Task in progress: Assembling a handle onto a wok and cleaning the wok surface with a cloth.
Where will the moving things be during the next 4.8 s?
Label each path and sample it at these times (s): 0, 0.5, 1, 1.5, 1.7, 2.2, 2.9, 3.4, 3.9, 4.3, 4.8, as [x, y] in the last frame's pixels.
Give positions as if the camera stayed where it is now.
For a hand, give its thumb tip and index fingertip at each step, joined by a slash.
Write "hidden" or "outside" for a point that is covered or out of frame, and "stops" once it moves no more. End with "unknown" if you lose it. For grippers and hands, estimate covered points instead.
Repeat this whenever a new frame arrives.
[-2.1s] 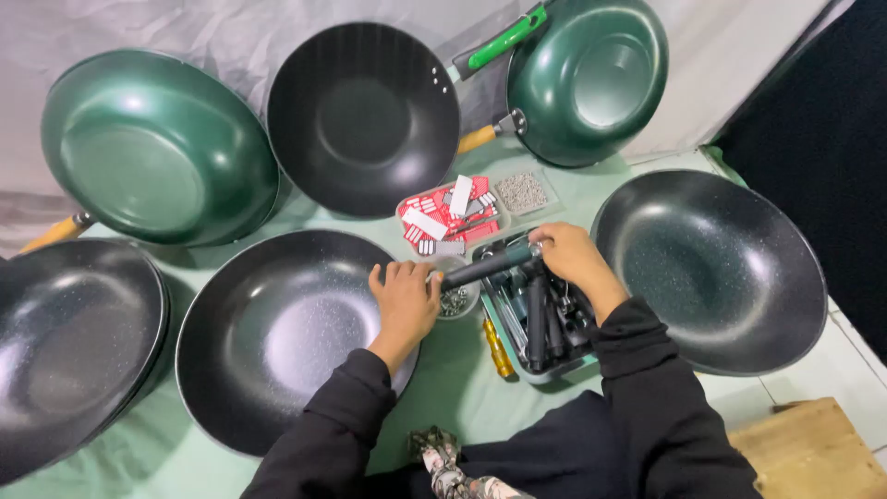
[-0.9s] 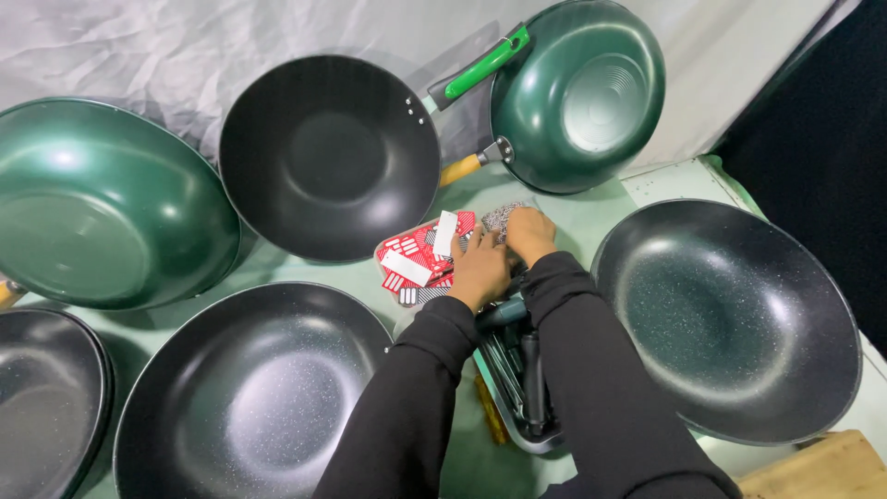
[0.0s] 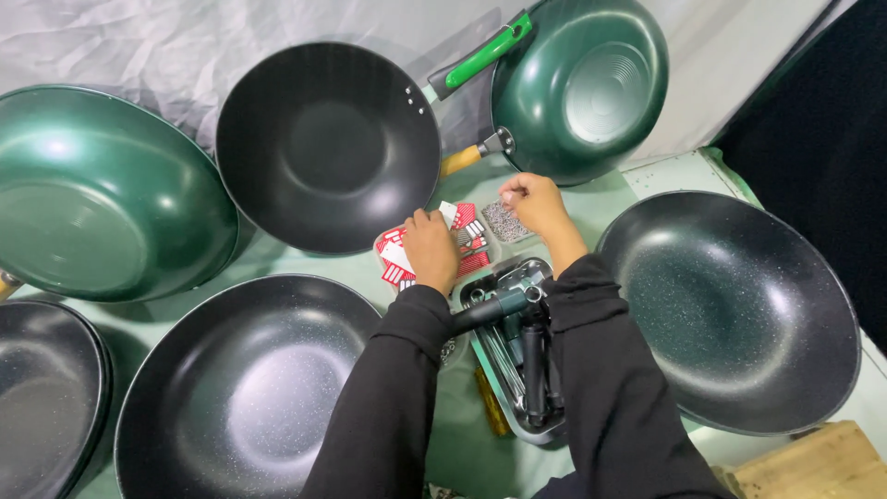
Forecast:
red striped hang tag: hidden [444, 218] [420, 326] [377, 455] [384, 470] [386, 486] [392, 490] stops
small silver ball chain: hidden [500, 207] [462, 291] [405, 419] [398, 429] [403, 446] [384, 449] [385, 451] [383, 458] hidden hidden
left hand: [452, 237]/[438, 222] [435, 229]/[438, 224] [425, 338]/[419, 333] [377, 451]/[372, 429] [365, 459]/[375, 450] [378, 468]/[382, 447] [385, 474]/[390, 451] [387, 476]/[392, 452] [386, 473]/[392, 450] [390, 477]/[394, 451] [389, 482]/[389, 437]
right hand: [508, 195]/[503, 192] [503, 196]/[497, 192] [446, 292]/[438, 289] [404, 405]/[391, 399] [403, 414]/[388, 407] [413, 430]/[398, 423] [399, 438]/[384, 441] [400, 440]/[383, 444] [399, 447]/[383, 456] [391, 466]/[374, 467] [407, 464]/[388, 437]

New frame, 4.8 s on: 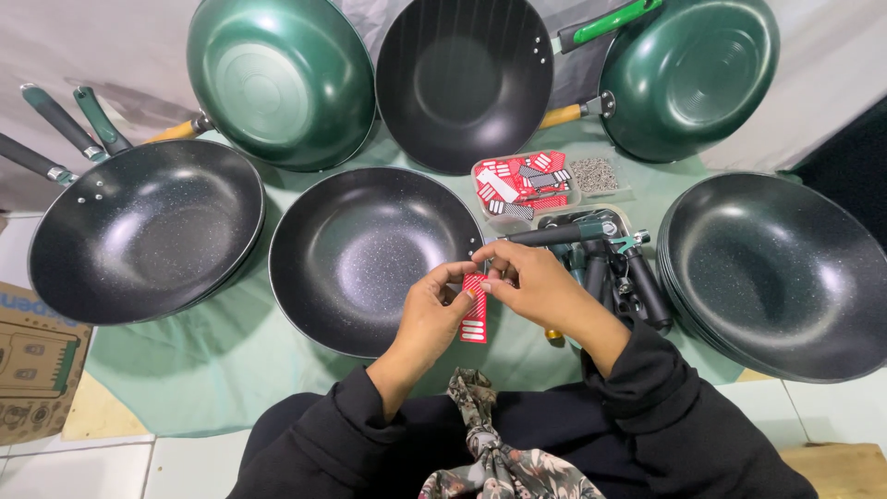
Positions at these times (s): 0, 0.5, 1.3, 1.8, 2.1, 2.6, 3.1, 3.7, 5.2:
red striped hang tag: [474, 308] [474, 307] [468, 306] [452, 287] [443, 291] [440, 284] [440, 284] [444, 285] [460, 301]
left hand: [471, 297]/[476, 270] [467, 297]/[478, 270] [470, 282]/[475, 279] [445, 260]/[450, 257] [443, 263]/[448, 256] [437, 255]/[448, 250] stops
right hand: [488, 287]/[478, 266] [486, 270]/[475, 263] [483, 272]/[478, 270] [485, 275]/[476, 267] [482, 270]/[472, 265] [481, 283]/[460, 271] [472, 276]/[467, 267] [469, 275]/[465, 261] [472, 265]/[466, 253]

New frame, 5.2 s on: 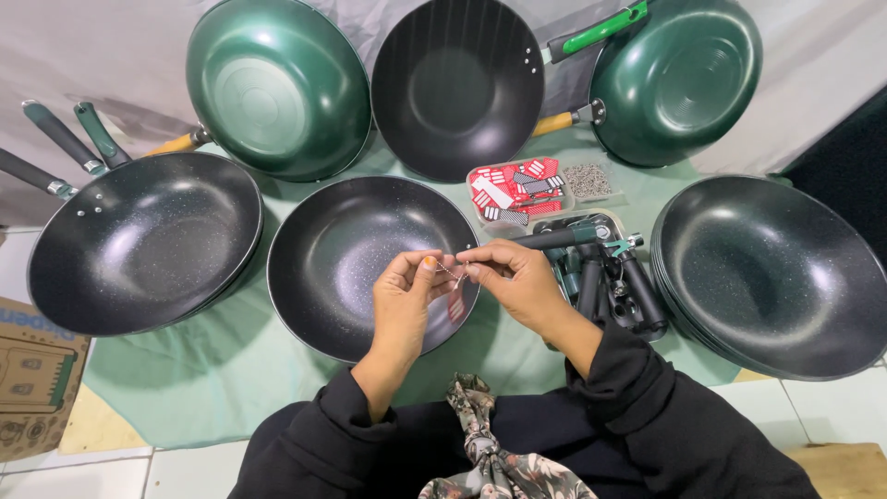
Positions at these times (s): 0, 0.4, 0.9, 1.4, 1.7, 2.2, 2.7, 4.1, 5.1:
red striped hang tag: [456, 304] [492, 275] [582, 254] [591, 268] hidden hidden hidden hidden hidden
small silver ball chain: [453, 272] [485, 250] [581, 244] [595, 254] hidden hidden hidden hidden hidden
left hand: [430, 257]/[440, 254] [459, 239]/[469, 238] [562, 233]/[569, 237] [586, 241]/[587, 245] [592, 238]/[593, 238] [594, 245]/[589, 248] [609, 246]/[600, 248] [594, 246]/[593, 243] [592, 248]/[598, 228]
right hand: [468, 268]/[462, 257] [506, 239]/[503, 225] [601, 237]/[597, 229] [603, 260]/[602, 258] [598, 256]/[596, 253] [591, 258]/[589, 250] [593, 258]/[592, 251] [600, 245]/[594, 245] [599, 246]/[595, 249]

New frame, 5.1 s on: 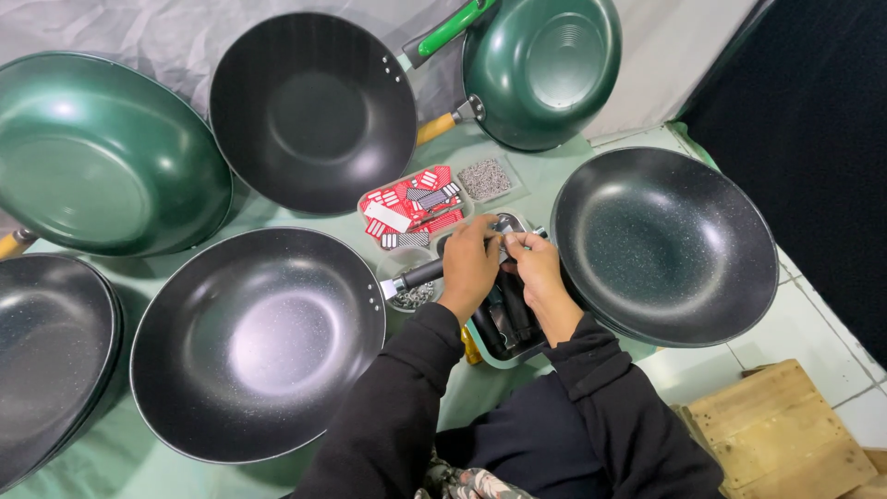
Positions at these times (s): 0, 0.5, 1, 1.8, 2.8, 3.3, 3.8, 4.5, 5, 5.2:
black speckled wok with dark handle: [258, 345] [258, 345] [258, 345] [258, 345] [253, 353] [241, 357] [241, 357] [278, 322] [267, 317] [264, 309]
green patterned cloth: hidden hidden hidden hidden hidden hidden hidden hidden [205, 412] [278, 398]
left hand: [496, 242]/[497, 221] [499, 240]/[500, 220] [496, 238]/[497, 220] [496, 237]/[497, 228] [394, 286]/[392, 269] [287, 343]/[286, 330] [231, 414]/[236, 411] [192, 437]/[204, 439] [190, 432]/[207, 411] [255, 413]/[210, 392]
right hand: [508, 235]/[505, 238] [506, 238]/[504, 239] [505, 238]/[504, 239] [507, 242]/[504, 244] [497, 241]/[493, 235] [362, 293]/[350, 289] [282, 409]/[274, 408] [405, 291]/[397, 271] [392, 292]/[394, 278] [390, 291]/[392, 280]

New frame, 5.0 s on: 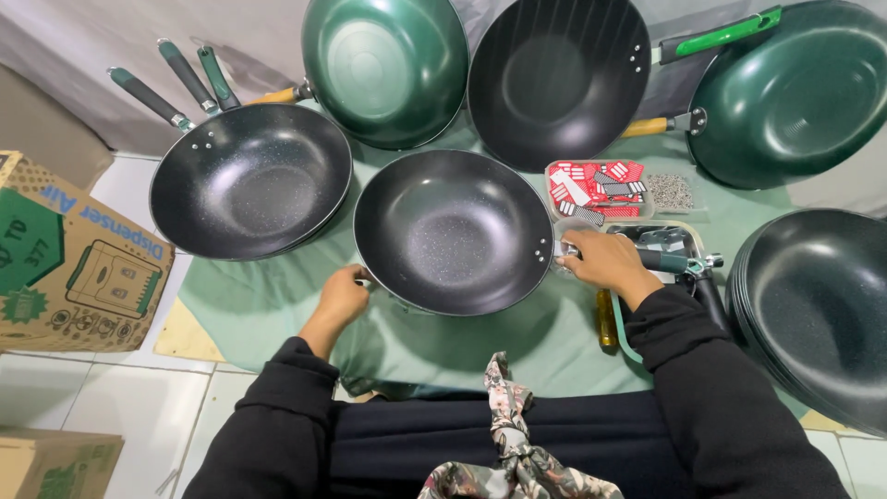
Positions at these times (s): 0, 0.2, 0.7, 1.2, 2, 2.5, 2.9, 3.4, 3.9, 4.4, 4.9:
black speckled wok with dark handle: [455, 231] [455, 224] [455, 219] [451, 248] [444, 258] [447, 251] [447, 256] [449, 253] [448, 257] stops
green patterned cloth: [371, 284] [435, 301] [453, 299] [513, 349] [465, 262] [420, 216] [418, 283] [442, 290] [467, 293] [483, 272] [451, 237]
left hand: [357, 294]/[372, 284] [417, 303]/[386, 270] [422, 290]/[422, 299] [473, 354]/[500, 334] [470, 314]/[488, 297] [440, 252]/[450, 230] [438, 303]/[447, 279] [470, 312]/[465, 277] [470, 298]/[483, 269] [493, 297]/[492, 279] [465, 255]/[461, 227]
right hand: [565, 259]/[567, 248] [564, 257]/[565, 249] [564, 259]/[566, 253] [567, 262]/[571, 251] [585, 281]/[587, 258] [583, 281]/[579, 259] [585, 282]/[580, 259] [585, 289]/[582, 265] stops

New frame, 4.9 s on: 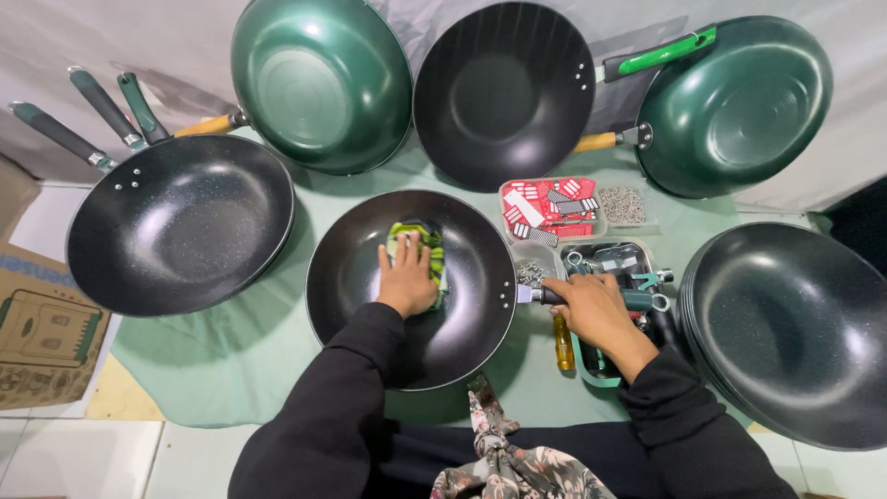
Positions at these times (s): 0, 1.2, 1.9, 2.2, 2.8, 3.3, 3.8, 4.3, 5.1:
green patterned cloth: [416, 261] [458, 278] [415, 263] [461, 295] [384, 269] [447, 309] [422, 255] [383, 291] [427, 260]
left hand: [430, 278]/[425, 249] [446, 310]/[465, 285] [415, 291]/[427, 265] [458, 325]/[475, 300] [396, 281]/[395, 267] [448, 316]/[456, 302] [424, 288]/[432, 255] [405, 285]/[398, 282] [430, 297]/[438, 264]
right hand: [554, 310]/[545, 284] [603, 318]/[605, 287] [566, 298]/[560, 270] [566, 297]/[559, 271] stops

